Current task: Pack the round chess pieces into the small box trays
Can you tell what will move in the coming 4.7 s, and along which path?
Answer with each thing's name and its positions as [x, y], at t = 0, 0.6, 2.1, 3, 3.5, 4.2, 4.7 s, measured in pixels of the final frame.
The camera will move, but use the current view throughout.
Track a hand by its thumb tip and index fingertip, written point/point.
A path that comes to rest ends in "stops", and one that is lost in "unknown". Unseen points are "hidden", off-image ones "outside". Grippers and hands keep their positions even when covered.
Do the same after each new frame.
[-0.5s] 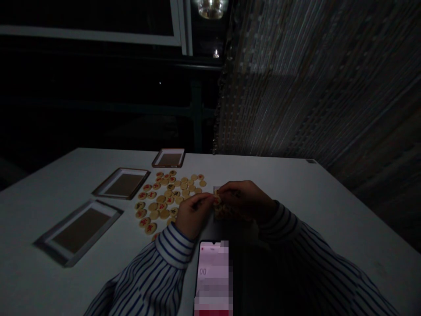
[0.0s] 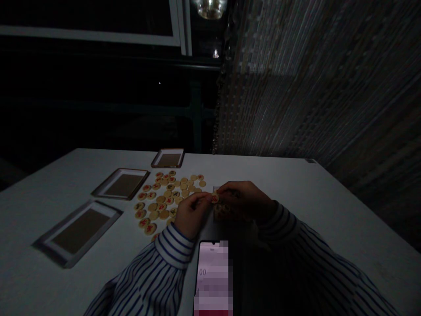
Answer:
right hand: [220, 198]/[217, 194] [222, 197]/[216, 192] [218, 199]/[213, 199] [220, 198]/[215, 193] [221, 197]/[216, 193] [220, 197]/[215, 194] [215, 205]/[211, 193]

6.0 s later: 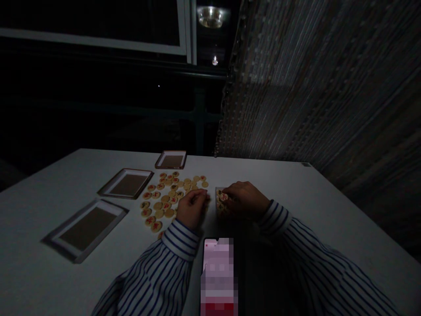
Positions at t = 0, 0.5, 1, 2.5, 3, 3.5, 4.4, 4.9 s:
left hand: [208, 192]/[207, 193] [208, 192]/[208, 193] [209, 193]/[209, 193] [209, 194]/[209, 195] [209, 194]/[209, 195] [209, 195]/[209, 195] [196, 180]/[196, 180] [206, 204]/[203, 197]
right hand: [226, 201]/[223, 195] [224, 203]/[225, 201] [225, 204]/[226, 203] [226, 207]/[224, 207] [230, 200]/[226, 198] [243, 201]/[239, 198] [239, 190]/[234, 188] [228, 185]/[225, 185]

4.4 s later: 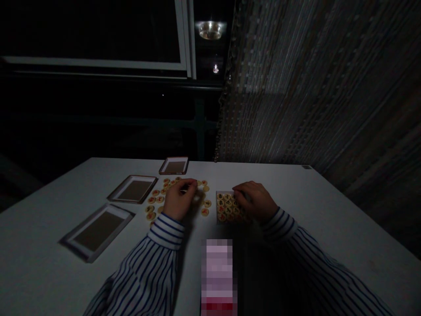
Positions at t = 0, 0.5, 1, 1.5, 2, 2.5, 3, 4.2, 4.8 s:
round wooden chess piece with red character: [205, 212] [205, 212] [204, 212] [206, 205] [208, 201] [214, 204] [216, 205] stops
left hand: [196, 184]/[197, 184] [207, 207]/[204, 201] [206, 214]/[203, 209] [207, 208]/[206, 202] [210, 205]/[208, 198] [215, 208]/[214, 200] [216, 209]/[216, 201] [216, 204]/[214, 200] [216, 203]/[216, 200]
right hand: [236, 193]/[233, 191] [226, 189]/[224, 188] [226, 194]/[222, 193] [225, 194]/[222, 193] [225, 196]/[222, 194] [221, 201]/[218, 198] stops

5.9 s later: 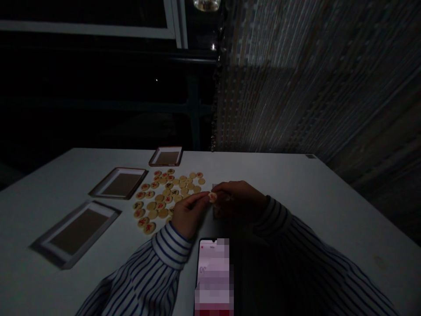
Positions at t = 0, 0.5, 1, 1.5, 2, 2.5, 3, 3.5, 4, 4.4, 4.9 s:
round wooden chess piece with red character: [212, 197] [214, 198] [224, 195] [228, 199] hidden hidden hidden hidden hidden hidden hidden
left hand: [211, 198]/[210, 194] [211, 198]/[212, 194] [210, 199]/[210, 194] [211, 200]/[211, 197] [211, 200]/[212, 198] [211, 200]/[212, 198] [211, 200]/[212, 198] [211, 200]/[212, 198] [211, 200]/[212, 199] [211, 200]/[212, 198] [198, 192]/[199, 190]
right hand: [217, 201]/[212, 193] [213, 201]/[213, 197] [226, 200]/[223, 191] [231, 205]/[230, 198] [229, 204]/[230, 200] [230, 205]/[231, 202] [230, 204]/[232, 204] [228, 204]/[232, 205] [228, 203]/[230, 204] [231, 203]/[231, 202] [238, 175]/[234, 172]

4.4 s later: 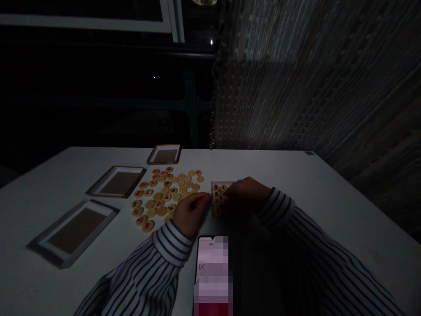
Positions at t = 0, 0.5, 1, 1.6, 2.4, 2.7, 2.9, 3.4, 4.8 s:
left hand: [209, 198]/[210, 196] [196, 189]/[197, 188] [169, 181]/[169, 178] [114, 202]/[115, 198] [153, 237]/[153, 224] [155, 243]/[154, 226] [156, 244]/[156, 226] [156, 244]/[159, 226] [155, 234]/[154, 223]
right hand: [230, 200]/[230, 199] [237, 172]/[233, 169] [246, 168]/[239, 165] [235, 173]/[229, 167] [169, 205]/[167, 204] [166, 217]/[165, 214] [167, 219]/[166, 215] [166, 222]/[166, 219] [174, 206]/[172, 201]

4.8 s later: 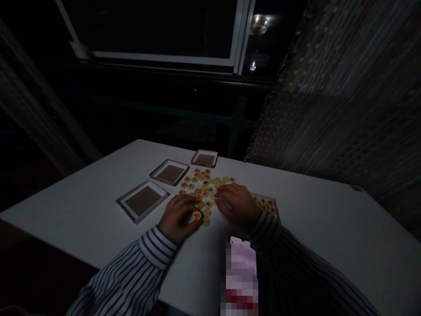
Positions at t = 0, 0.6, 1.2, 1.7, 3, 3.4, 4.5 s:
round wooden chess piece with red character: [197, 216] [212, 208] [226, 205] [238, 201] [252, 201] stops
left hand: [199, 220]/[198, 211] [215, 212]/[214, 205] [228, 209]/[227, 202] [239, 205]/[238, 198] [253, 206]/[252, 198] [255, 208]/[256, 199] [258, 205]/[254, 202]
right hand: [218, 201]/[215, 197] [239, 197]/[235, 192] [253, 195]/[250, 189] [259, 194]/[254, 188] [262, 198]/[259, 197] [257, 202]/[256, 201] [259, 203]/[255, 203]

